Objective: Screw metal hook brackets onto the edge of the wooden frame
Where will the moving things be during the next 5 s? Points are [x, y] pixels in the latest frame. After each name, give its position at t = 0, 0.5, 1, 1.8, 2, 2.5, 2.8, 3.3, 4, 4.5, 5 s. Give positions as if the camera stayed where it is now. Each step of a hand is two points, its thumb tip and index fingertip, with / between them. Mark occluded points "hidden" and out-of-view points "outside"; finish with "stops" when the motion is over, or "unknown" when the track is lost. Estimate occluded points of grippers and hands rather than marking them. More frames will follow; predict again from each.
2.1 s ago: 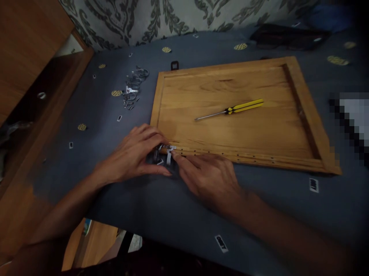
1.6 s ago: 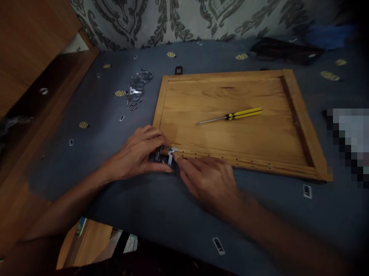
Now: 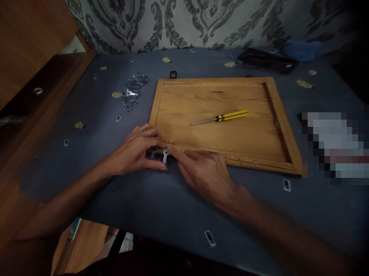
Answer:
right hand: [183, 157]/[166, 148] [183, 157]/[164, 148] [167, 147]/[165, 149] [165, 149]/[161, 148] [168, 150]/[164, 147] [169, 149]/[165, 150] [168, 149]/[162, 151] [167, 149]/[163, 150] [168, 150]/[163, 150] [190, 133]/[186, 131] [226, 126]/[222, 122]

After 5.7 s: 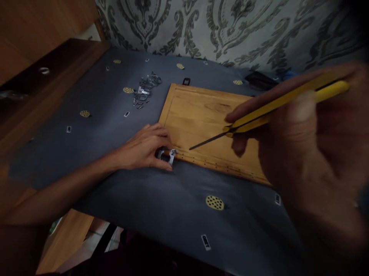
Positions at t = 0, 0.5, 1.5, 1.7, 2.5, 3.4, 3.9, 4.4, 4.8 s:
yellow and black screwdriver: [254, 121] [210, 136] [199, 132] [194, 128] [192, 132] [200, 129] [191, 128] [181, 123] [188, 128]
right hand: [284, 92]/[257, 111] [220, 126]/[218, 128] [188, 128]/[199, 128] [178, 128]/[188, 121] [175, 141]/[184, 138] [179, 129]/[195, 129] [180, 136]/[179, 125] [159, 132]/[179, 120] [167, 135]/[188, 133]

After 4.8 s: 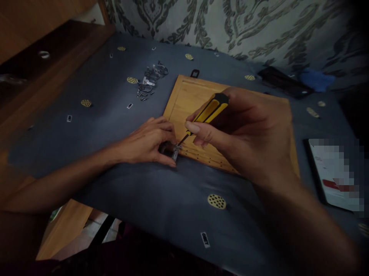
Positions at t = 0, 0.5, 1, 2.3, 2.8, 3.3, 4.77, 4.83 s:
yellow and black screwdriver: [200, 120] [209, 119] hidden [208, 118] [208, 123] hidden [209, 124] [209, 125]
right hand: [175, 127]/[198, 127] [184, 115]/[208, 121] unknown

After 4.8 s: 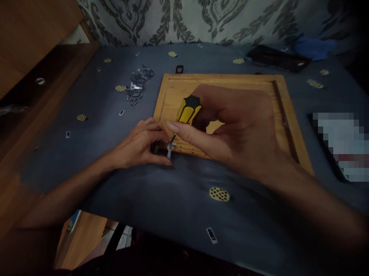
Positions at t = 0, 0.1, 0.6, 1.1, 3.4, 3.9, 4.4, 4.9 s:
yellow and black screwdriver: [183, 119] [184, 119] [181, 121] [186, 116] [189, 116] [192, 112] [188, 116] [204, 112]
right hand: [158, 125]/[189, 129] [158, 125]/[188, 130] [157, 129]/[186, 133] [159, 127]/[191, 125] [161, 128]/[191, 127] [171, 107]/[218, 120] [156, 121]/[195, 125] [167, 109]/[210, 122]

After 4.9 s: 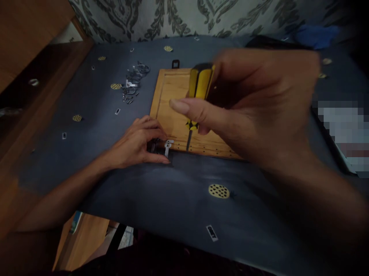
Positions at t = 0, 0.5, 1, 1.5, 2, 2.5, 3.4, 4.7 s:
yellow and black screwdriver: [197, 106] [185, 107] [182, 109] [182, 110] [182, 110] [182, 110] [179, 112] [228, 83]
right hand: [158, 104]/[205, 117] [161, 105]/[194, 116] [152, 113]/[183, 117] unknown

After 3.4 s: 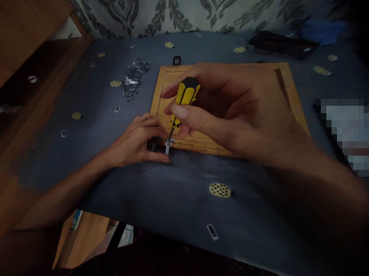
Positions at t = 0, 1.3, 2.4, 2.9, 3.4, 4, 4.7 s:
yellow and black screwdriver: [180, 109] [234, 78] [183, 108] [182, 114] [203, 101] [190, 127] [194, 128]

